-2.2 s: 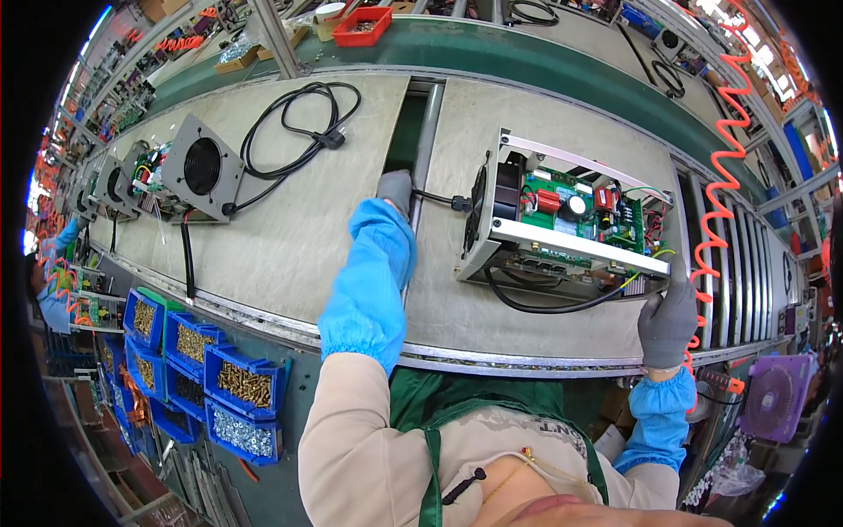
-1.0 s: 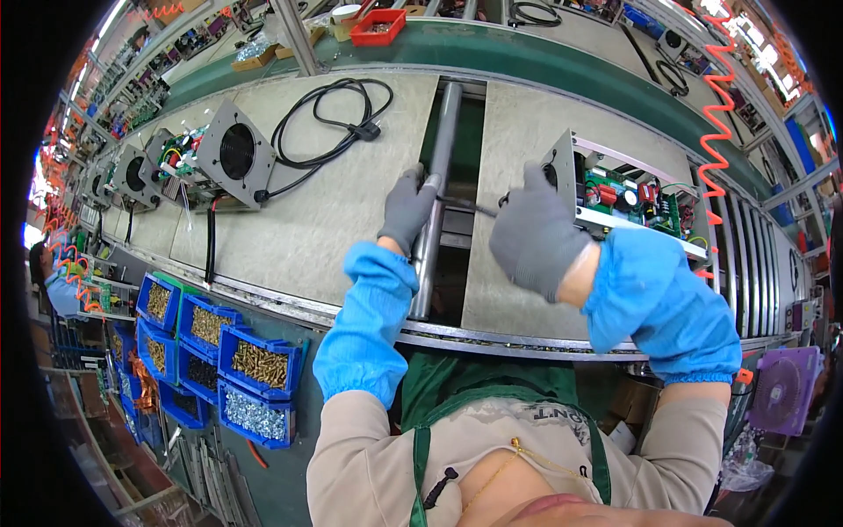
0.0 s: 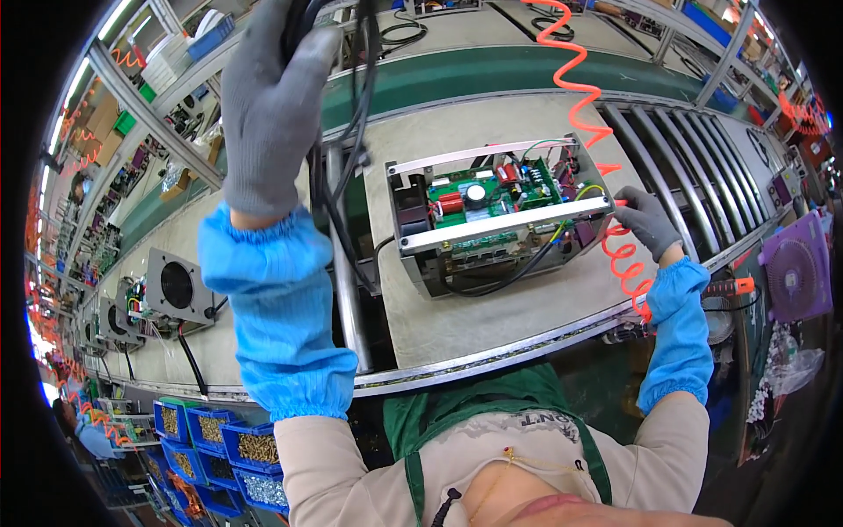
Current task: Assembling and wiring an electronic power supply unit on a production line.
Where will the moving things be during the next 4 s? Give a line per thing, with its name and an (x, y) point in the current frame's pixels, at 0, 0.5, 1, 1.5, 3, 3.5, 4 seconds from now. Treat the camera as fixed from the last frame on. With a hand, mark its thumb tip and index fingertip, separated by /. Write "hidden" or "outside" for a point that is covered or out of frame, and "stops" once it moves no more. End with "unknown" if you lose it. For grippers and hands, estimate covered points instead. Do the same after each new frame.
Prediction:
power supply unit with top rails: (498, 217) (498, 217) (498, 217) (550, 206) (734, 189) stops
black power cord: (336, 92) (487, 172) (392, 163) (392, 163) hidden hidden hidden
grey pallet board: (501, 237) (501, 237) (501, 237) (543, 234) (711, 200) stops
open power supply unit with purple front: (169, 296) (169, 296) (169, 296) (169, 296) (173, 300) (238, 292) (389, 216)
grey pallet board: (211, 310) (211, 310) (211, 310) (211, 310) (258, 302) (299, 314) (429, 259)
orange coiled air hose: (611, 211) (745, 227) (761, 219) (805, 257) (531, 192) stops
left hand: (337, 38)/outside (428, 222)/(436, 174) (370, 307)/(358, 294) (429, 302)/(431, 292) (221, 302)/(206, 300) (313, 329)/(311, 306) (341, 283)/(323, 290)
right hand: (623, 207)/(619, 192) (776, 254)/(759, 245) (775, 275)/(747, 273) (803, 325)/(785, 319) (483, 351)/(493, 346) (438, 305)/(433, 278) (488, 233)/(503, 232)

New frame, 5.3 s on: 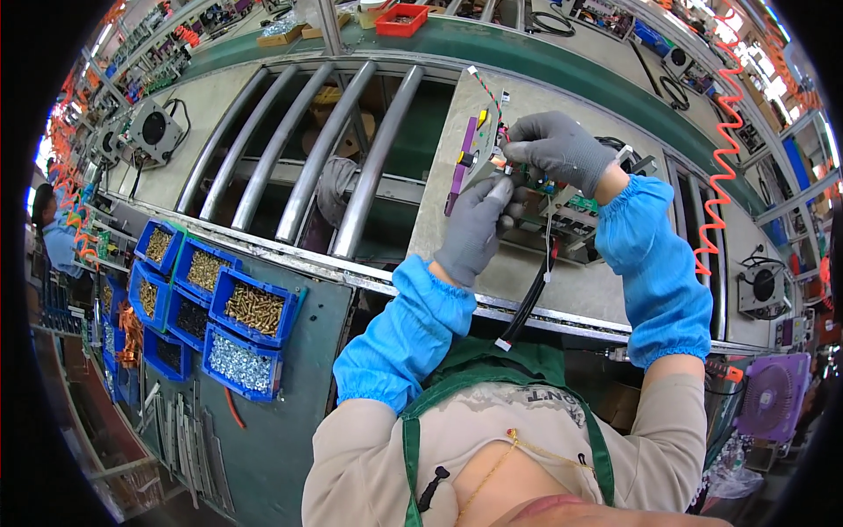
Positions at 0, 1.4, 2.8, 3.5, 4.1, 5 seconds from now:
open power supply unit with purple front: (547, 184) (541, 183) (604, 204) (617, 208) (617, 210) (625, 216)
black sleeved cable with white connector: (529, 300) (529, 300) (529, 300) (529, 300) (529, 300) (663, 294)
left hand: (504, 181)/(518, 186) (508, 192)/(516, 185) (595, 232)/(594, 219) (612, 236)/(612, 228) (604, 234)/(608, 226) (628, 296)/(640, 266)
right hand: (507, 152)/(508, 157) (522, 164)/(522, 155) (610, 195)/(609, 184) (622, 204)/(621, 190) (620, 208)/(620, 196) (648, 305)/(644, 287)

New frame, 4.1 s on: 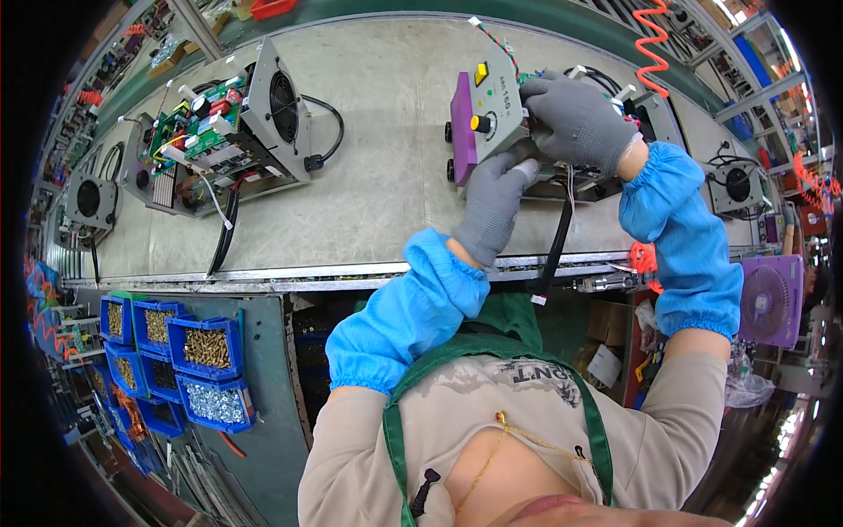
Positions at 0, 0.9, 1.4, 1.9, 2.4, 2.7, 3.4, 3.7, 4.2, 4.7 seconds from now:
black sleeved cable with white connector: (557, 248) (604, 222) (587, 219) (593, 176) (587, 151) (586, 164) (590, 167) (590, 162) (585, 153) (588, 153)
left hand: (532, 165)/(537, 153) (578, 230)/(586, 192) (607, 230)/(605, 209) (584, 175)/(584, 150) (559, 117)/(572, 74) (574, 147)/(578, 110) (561, 157)/(563, 150) (565, 158)/(568, 149) (569, 137)/(564, 132) (570, 137)/(560, 131)
right hand: (546, 130)/(543, 116) (606, 234)/(598, 215) (576, 220)/(583, 184) (605, 163)/(599, 158) (599, 139)/(595, 127) (573, 115)/(569, 109) (575, 123)/(570, 112) (575, 118)/(570, 106) (567, 117)/(570, 103) (579, 123)/(583, 115)

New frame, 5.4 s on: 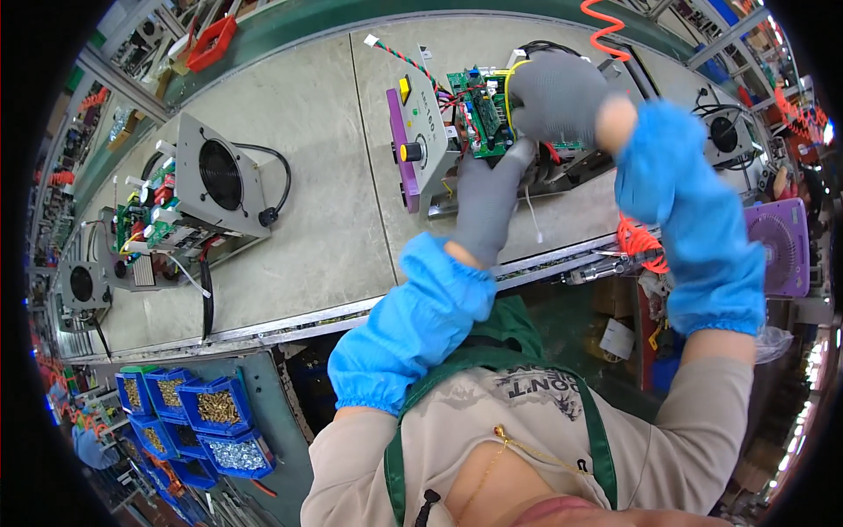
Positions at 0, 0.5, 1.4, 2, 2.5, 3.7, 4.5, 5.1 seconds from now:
open power supply unit with purple front: (503, 132) (509, 128) (497, 118) (500, 120) (496, 130) (497, 127) (487, 126) (487, 126)
black sleeved cable with white connector: (549, 155) (524, 143) (499, 123) (509, 125) (510, 133) (504, 129) (505, 144) (505, 144)
left hand: (519, 154)/(512, 149) (426, 198)/(391, 172) (396, 163)/(372, 141) (405, 164)/(385, 137) (400, 169)/(379, 144) (485, 168)/(486, 143) (429, 261)/(431, 238) (523, 306)/(522, 265)
right hand: (536, 125)/(533, 112) (575, 167)/(582, 170) (508, 130)/(491, 89) (507, 124)/(497, 100) (502, 128)/(496, 105) (498, 132)/(491, 100) (613, 273)/(618, 257) (634, 262)/(630, 249)

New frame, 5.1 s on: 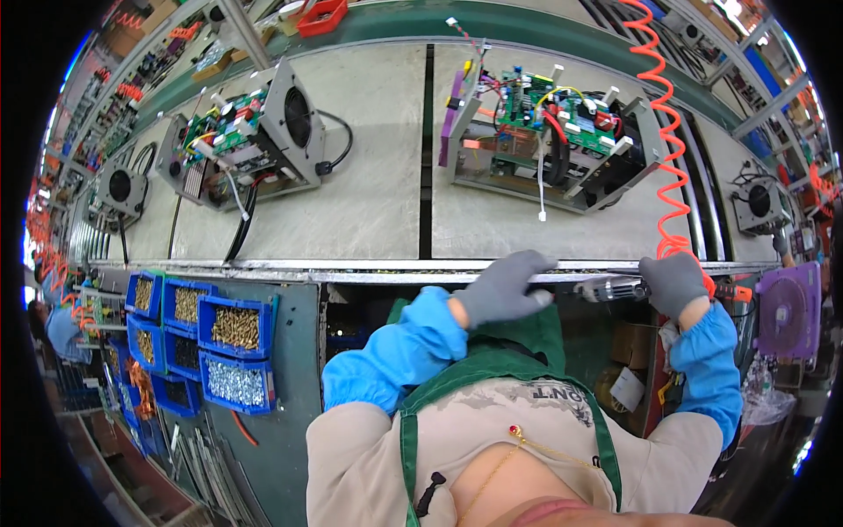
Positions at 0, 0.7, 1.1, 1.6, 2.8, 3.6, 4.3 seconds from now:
orange coiled air hose: (672, 145) (633, 184) (628, 209) (634, 202) (607, 177) (631, 181) (652, 180)
pneumatic screwdriver: (622, 287) (519, 290) (511, 298) (485, 311) (459, 317) (415, 293) (434, 295)
small brass screw: hidden hidden hidden hidden (366, 239) (317, 195) (328, 193)
left hand: (543, 297)/(550, 261) (402, 282)/(399, 259) (240, 326)/(227, 318) (214, 308)/(213, 309) (363, 243)/(368, 230) (223, 445)/(209, 455) (239, 451)/(227, 445)
right hand: (654, 288)/(651, 275) (546, 275)/(529, 295) (528, 296)/(517, 289) (517, 328)/(503, 275) (486, 360)/(467, 279) (454, 312)/(442, 255) (467, 316)/(459, 254)

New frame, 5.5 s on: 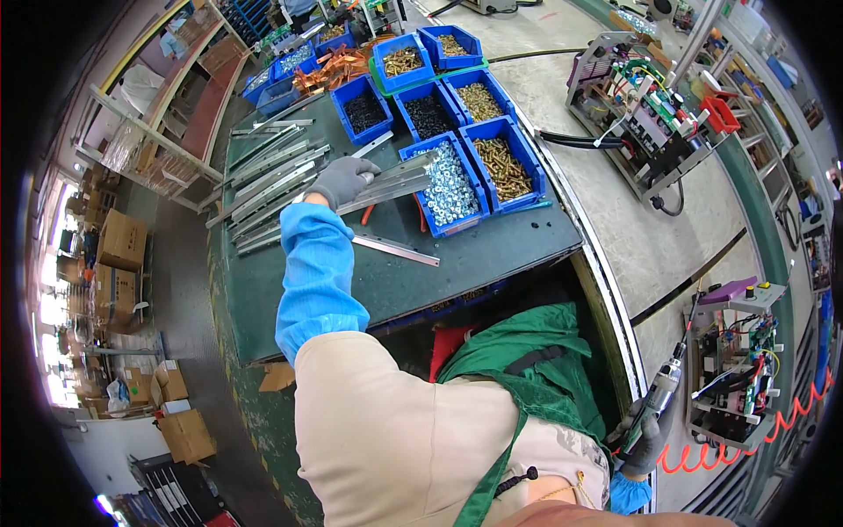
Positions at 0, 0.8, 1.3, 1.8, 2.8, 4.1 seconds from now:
orange coiled air hose: (757, 441) (751, 449) (750, 446) (731, 457) stops
pneumatic screwdriver: (661, 389) (658, 419) (658, 488) (666, 494) outside (665, 477)
small brass screw: (697, 292) (731, 373) (741, 417) (741, 440) hidden (745, 420)
metal rail strip: (369, 194) (359, 201) (675, 310) (633, 332) (755, 369) (753, 366)
metal rail strip: (371, 183) (357, 193) (664, 307) (647, 316) hidden hidden
left hand: (371, 176)/(375, 169) (384, 228)/(384, 213) (671, 324)/(675, 314) (629, 346)/(623, 342) (750, 388)/(757, 406) (751, 388)/(755, 390)
right hand: (651, 416)/(671, 384) (644, 446)/(671, 408) (631, 510)/(667, 485) (653, 515)/(667, 494) outside (649, 496)/(673, 475)

